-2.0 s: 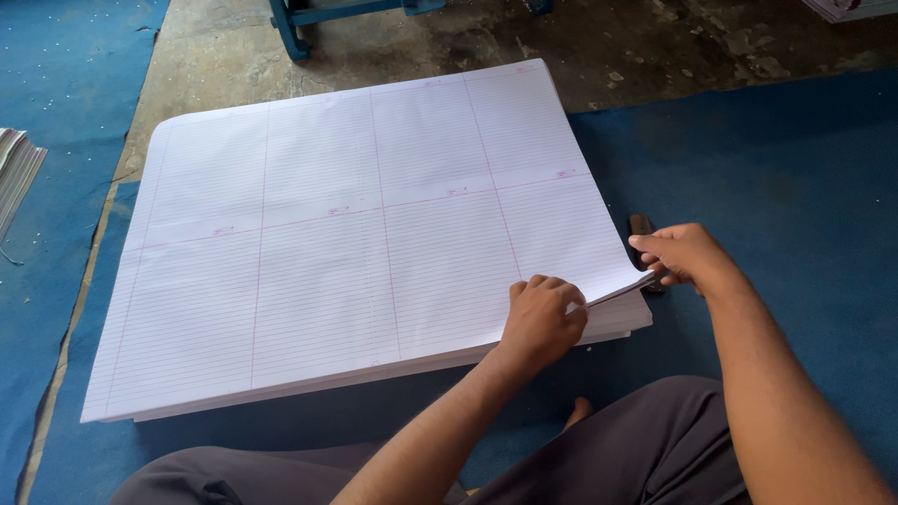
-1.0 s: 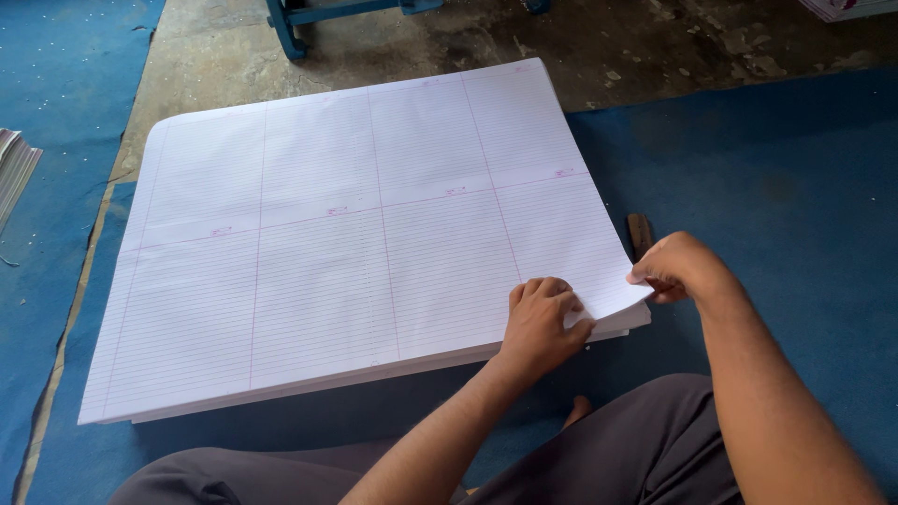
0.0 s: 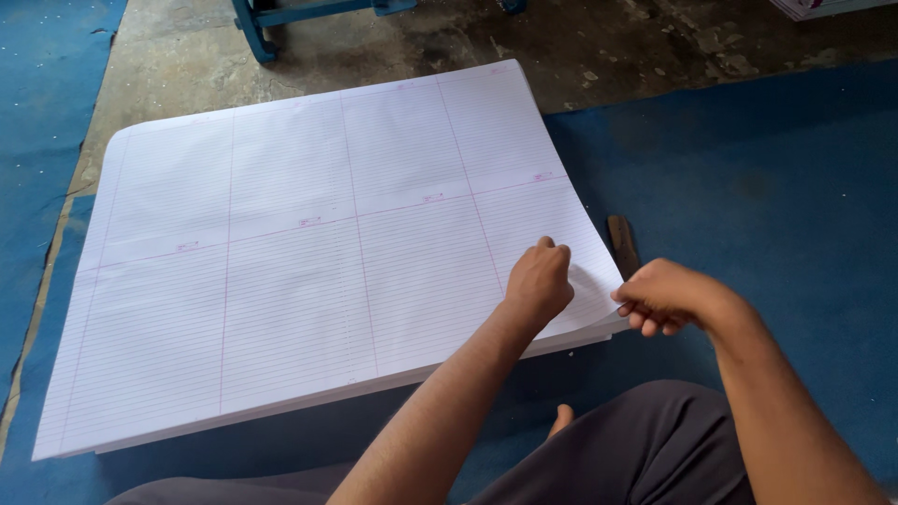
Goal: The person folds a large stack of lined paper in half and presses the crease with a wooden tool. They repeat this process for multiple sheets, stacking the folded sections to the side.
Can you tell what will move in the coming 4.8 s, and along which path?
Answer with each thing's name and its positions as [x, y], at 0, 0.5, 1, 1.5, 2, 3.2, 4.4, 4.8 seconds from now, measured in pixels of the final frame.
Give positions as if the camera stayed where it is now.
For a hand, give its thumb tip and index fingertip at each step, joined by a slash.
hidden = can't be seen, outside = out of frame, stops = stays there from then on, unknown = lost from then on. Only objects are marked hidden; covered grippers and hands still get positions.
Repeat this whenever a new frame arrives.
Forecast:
left hand: [555, 280]/[564, 263] [525, 215]/[525, 223] [497, 189]/[500, 198] [492, 181]/[497, 190] [508, 176]/[502, 185] [533, 193]/[529, 211] [528, 194]/[538, 193] [546, 190]/[538, 193]
right hand: [614, 295]/[625, 313] [578, 317]/[598, 318] [588, 330]/[614, 330] [592, 335]/[622, 336] stops

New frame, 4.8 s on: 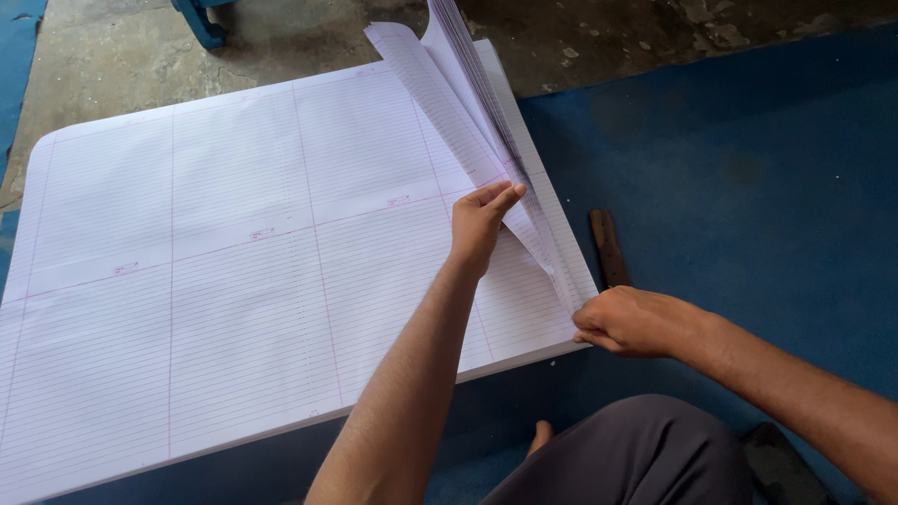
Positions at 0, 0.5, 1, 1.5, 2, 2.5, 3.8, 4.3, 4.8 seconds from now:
left hand: [522, 187]/[514, 188] [516, 190]/[519, 198] [514, 191]/[514, 206] [506, 200]/[474, 169] [520, 186]/[515, 186] [512, 191]/[518, 200] [493, 180]/[474, 173] [594, 348]/[566, 237] [581, 354]/[567, 242]
right hand: [574, 342]/[604, 346] [576, 341]/[605, 345] [576, 340]/[604, 345] [577, 342]/[605, 344] [575, 342]/[603, 345] [576, 338]/[598, 342] [560, 222]/[555, 230] [556, 224]/[551, 230] [560, 230]/[561, 241]

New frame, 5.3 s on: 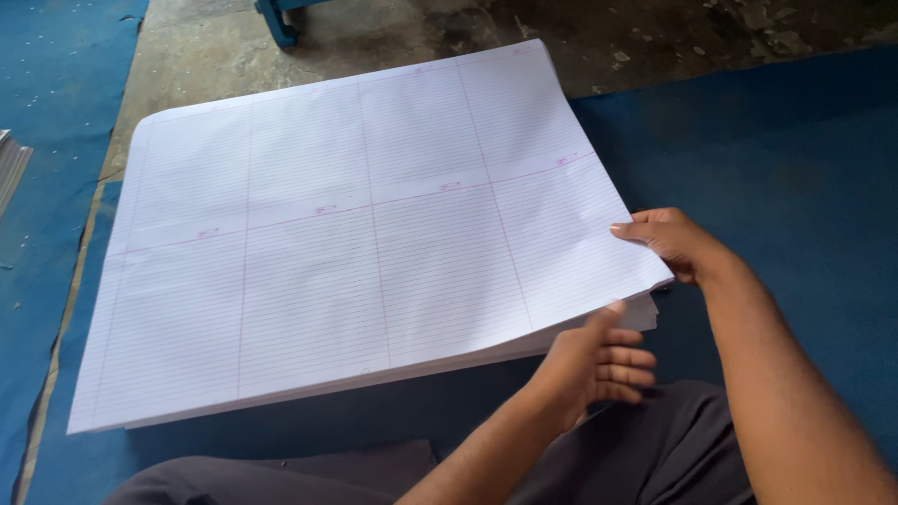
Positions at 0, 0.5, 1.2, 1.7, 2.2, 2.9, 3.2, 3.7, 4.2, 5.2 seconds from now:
bunch of large lined paper sheets: [370, 209] [369, 208] [366, 208] [369, 209] [369, 210] [370, 206] [377, 204] [409, 199] [443, 196] [434, 194]
left hand: [611, 306]/[634, 341] [422, 331]/[447, 323] [203, 365]/[223, 365] [64, 392]/[74, 386] [56, 363]/[76, 378] [86, 319]/[83, 328] [95, 315]/[99, 320] [140, 308]/[140, 310] [174, 302]/[177, 309] [184, 299]/[177, 308]
right hand: [613, 229]/[611, 234] [616, 225]/[612, 230] [611, 231]/[609, 237] [612, 235]/[614, 240] [612, 219]/[613, 229] [615, 209]/[619, 217] [627, 204]/[628, 208] [676, 189]/[679, 194] [724, 159]/[730, 174] [540, 127]/[553, 134]

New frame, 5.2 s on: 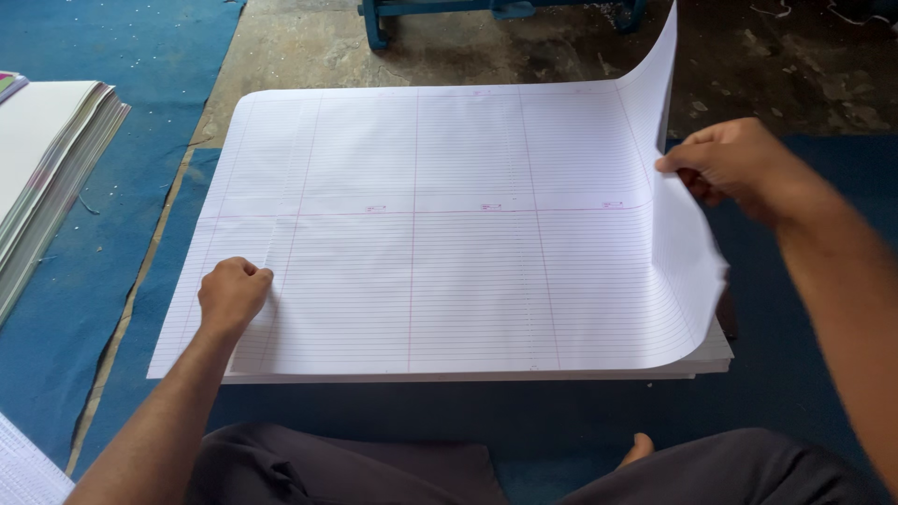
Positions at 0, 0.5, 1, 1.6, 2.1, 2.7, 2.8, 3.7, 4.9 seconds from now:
bunch of large lined paper sheets: [533, 213] [504, 215] [488, 215] [470, 218] [442, 218] [438, 218] [431, 220] [398, 221] [394, 221]
left hand: [266, 275]/[257, 282] [277, 273]/[255, 267] [290, 266]/[287, 260] [334, 250]/[322, 250] [363, 237]/[344, 249] [339, 239]/[330, 239] [334, 241]/[326, 241] [285, 244]/[280, 248] [270, 247]/[264, 237]
right hand: [660, 166]/[669, 174] [546, 186]/[554, 199] [458, 238]/[470, 248] [403, 261]/[414, 267] [354, 272]/[363, 278] [387, 234]/[395, 237] [419, 217]/[427, 214] [472, 213]/[510, 172] [487, 210]/[503, 172]

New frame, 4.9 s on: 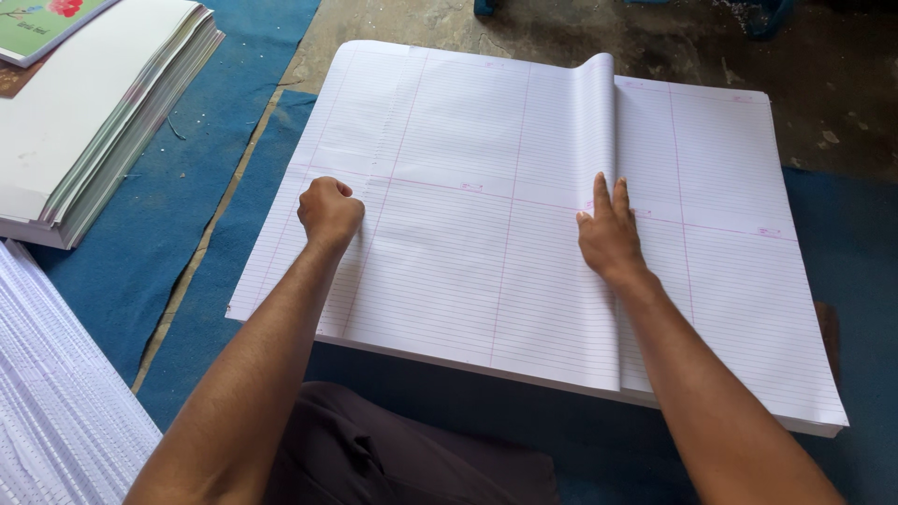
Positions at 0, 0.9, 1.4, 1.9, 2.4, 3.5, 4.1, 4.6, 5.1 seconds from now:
flat brown wooden tool: [829, 339] [829, 339] [829, 339] [829, 339] [829, 339] [872, 288] [653, 222] [606, 263] [616, 233]
left hand: [349, 210]/[345, 199] [353, 212]/[352, 197] [431, 226]/[388, 226] [410, 205]/[447, 190] [467, 248]/[440, 208] [459, 248]/[467, 189] stops
right hand: [580, 210]/[603, 173] [590, 210]/[608, 174] [586, 209]/[597, 185] [704, 212]/[701, 218] [813, 295]/[810, 295] [824, 298]/[838, 288] [623, 233]/[611, 196] [594, 273]/[570, 248] [610, 248]/[587, 219]

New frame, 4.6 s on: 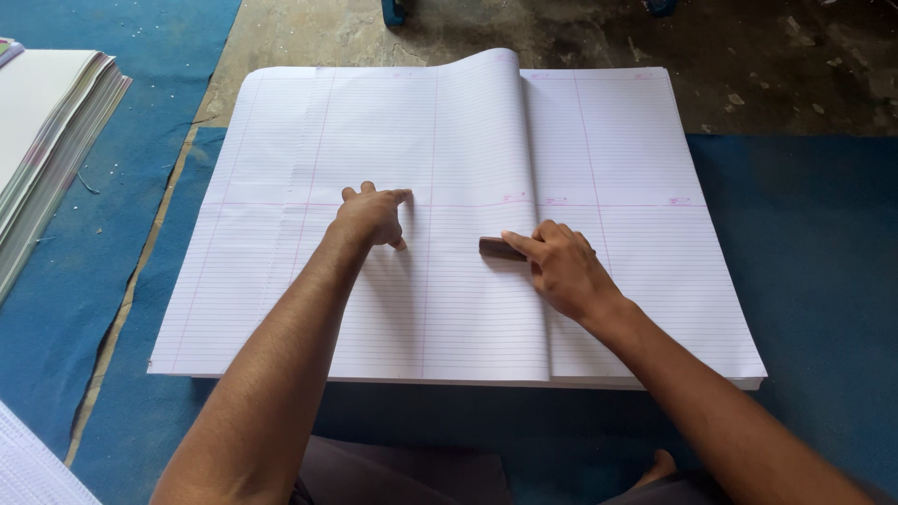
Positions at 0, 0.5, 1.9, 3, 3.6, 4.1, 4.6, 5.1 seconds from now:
flat brown wooden tool: [515, 250] [524, 219] [513, 104] [518, 61] [514, 70] [517, 114] [525, 158] [525, 196]
right hand: [532, 257]/[506, 237] [547, 230]/[520, 206] [531, 128]/[526, 101] [538, 73]/[542, 65] [532, 98]/[534, 69] [527, 137]/[523, 110] [536, 176]/[522, 153] [534, 210]/[515, 188]

